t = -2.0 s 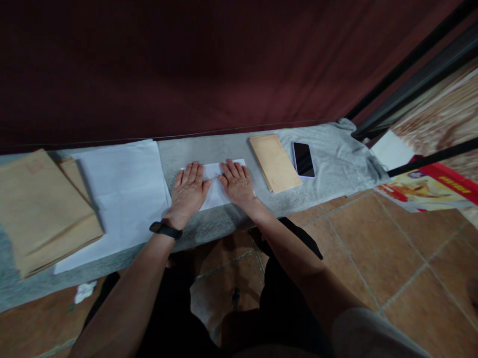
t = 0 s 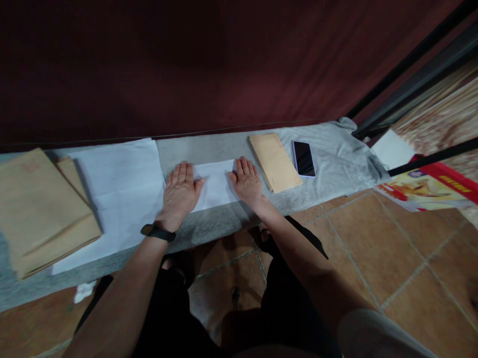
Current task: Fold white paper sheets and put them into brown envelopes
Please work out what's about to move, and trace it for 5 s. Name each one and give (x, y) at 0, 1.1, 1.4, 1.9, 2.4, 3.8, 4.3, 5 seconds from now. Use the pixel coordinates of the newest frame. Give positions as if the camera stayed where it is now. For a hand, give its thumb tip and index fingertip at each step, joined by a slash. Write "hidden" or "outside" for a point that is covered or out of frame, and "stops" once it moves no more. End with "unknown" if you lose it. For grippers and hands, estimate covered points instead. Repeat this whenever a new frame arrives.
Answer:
left hand: (202, 180)/(189, 166) (202, 181)/(191, 166) (202, 181)/(191, 166) (202, 181)/(191, 166) (201, 181)/(191, 166) (218, 192)/(214, 174) (216, 195)/(215, 177) (208, 195)/(202, 177)

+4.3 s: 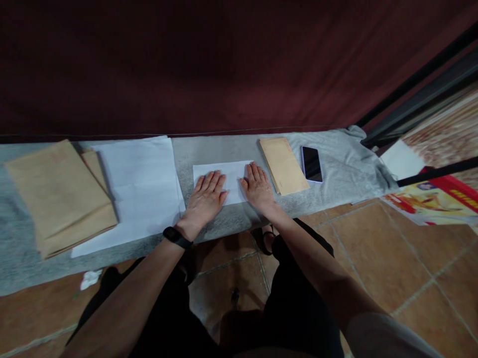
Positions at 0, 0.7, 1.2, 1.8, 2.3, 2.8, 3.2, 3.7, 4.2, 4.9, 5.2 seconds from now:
folded white paper sheet: (226, 183) (225, 183) (224, 183) (225, 183) (238, 166) (232, 183) (227, 186) (224, 179) (218, 187) (223, 194) (222, 187)
left hand: (225, 193)/(225, 176) (218, 193)/(213, 176) (215, 191)/(209, 175) (215, 191)/(209, 174) (231, 195)/(232, 172) (214, 196)/(231, 184) (201, 201)/(221, 192) (207, 186)/(197, 192) (210, 189)/(205, 182) (208, 237)/(220, 205) (206, 203)/(205, 207)
right hand: (241, 180)/(248, 166) (247, 181)/(251, 167) (250, 181)/(254, 168) (253, 181)/(257, 176) (254, 172)/(256, 168) (266, 170)/(259, 167) (252, 192)/(243, 187) (263, 166)/(256, 170) (252, 193)/(239, 177) (249, 206)/(237, 202) (242, 193)/(241, 197)

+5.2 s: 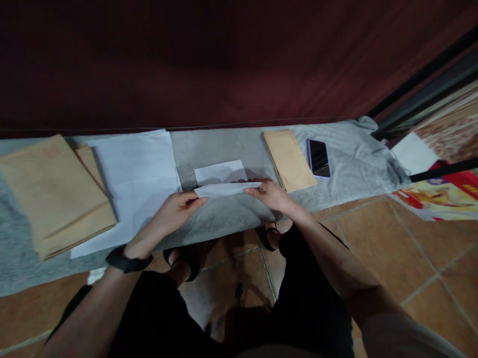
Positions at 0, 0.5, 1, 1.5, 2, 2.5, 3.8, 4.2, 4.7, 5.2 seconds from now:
left hand: (209, 201)/(207, 205) (203, 192)/(199, 180) (202, 195)/(202, 180) (223, 210)/(225, 186) (215, 204)/(223, 190) (209, 207)/(220, 190) (229, 207)/(230, 183) (226, 204)/(227, 182) (225, 201)/(223, 181) unknown
right hand: (246, 190)/(245, 194) (245, 184)/(244, 171) (245, 184)/(244, 172) (216, 210)/(216, 186) (230, 202)/(232, 181) (241, 195)/(243, 176) (227, 202)/(224, 180) (222, 204)/(223, 182) (226, 202)/(227, 182) (231, 199)/(235, 178)

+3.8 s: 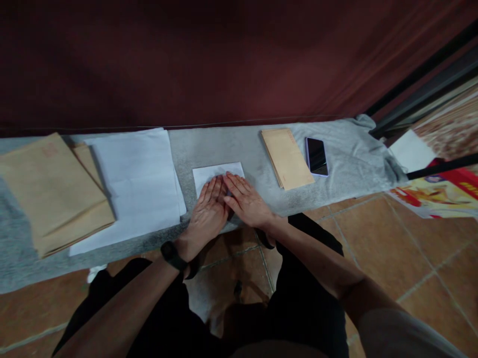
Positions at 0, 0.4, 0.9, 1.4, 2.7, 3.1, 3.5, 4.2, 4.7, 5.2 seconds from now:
right hand: (225, 200)/(222, 179) (220, 202)/(221, 180) (224, 200)/(225, 180) (229, 197)/(233, 176) (241, 189)/(243, 172) (244, 186)/(246, 169) (233, 190)/(232, 173) (221, 196)/(220, 179) (222, 194)/(223, 177) (227, 191)/(229, 172)

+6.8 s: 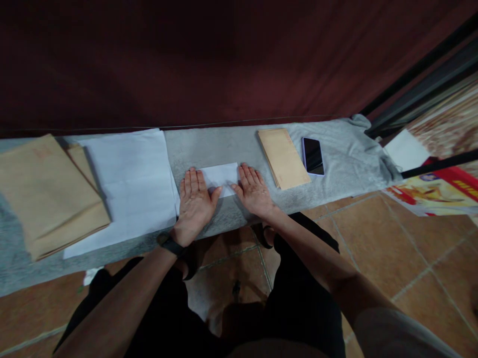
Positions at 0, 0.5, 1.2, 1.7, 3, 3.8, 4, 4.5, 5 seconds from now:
left hand: (220, 189)/(200, 172) (220, 189)/(202, 171) (220, 191)/(218, 172) (215, 186)/(212, 168) (215, 187)/(199, 170) (216, 186)/(194, 169) stops
right hand: (232, 186)/(239, 168) (233, 184)/(239, 166) (217, 190)/(217, 174) (214, 184)/(215, 169) (229, 181)/(234, 164) (234, 180)/(239, 164) (235, 180)/(239, 164) stops

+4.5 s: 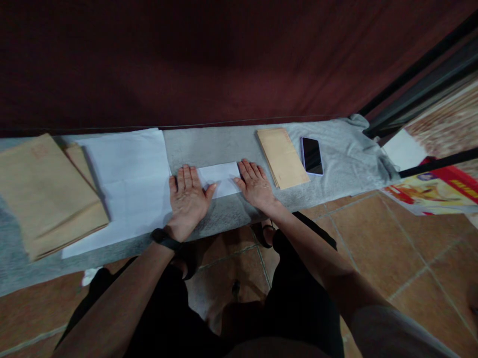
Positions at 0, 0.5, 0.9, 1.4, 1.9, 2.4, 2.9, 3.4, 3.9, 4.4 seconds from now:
left hand: (214, 185)/(193, 168) (212, 184)/(190, 168) (212, 184)/(190, 167) (212, 183)/(189, 167) (214, 184)/(195, 165) (227, 193)/(222, 173) (222, 190)/(219, 171) (219, 186)/(213, 168) (218, 186)/(207, 167) (219, 186)/(205, 167)
right hand: (235, 179)/(239, 163) (237, 179)/(242, 163) (237, 179)/(242, 163) (237, 179)/(243, 163) (237, 176)/(241, 160) (226, 185)/(225, 171) (222, 186)/(221, 170) (220, 184)/(222, 168) (223, 182)/(226, 165) (225, 182)/(229, 165)

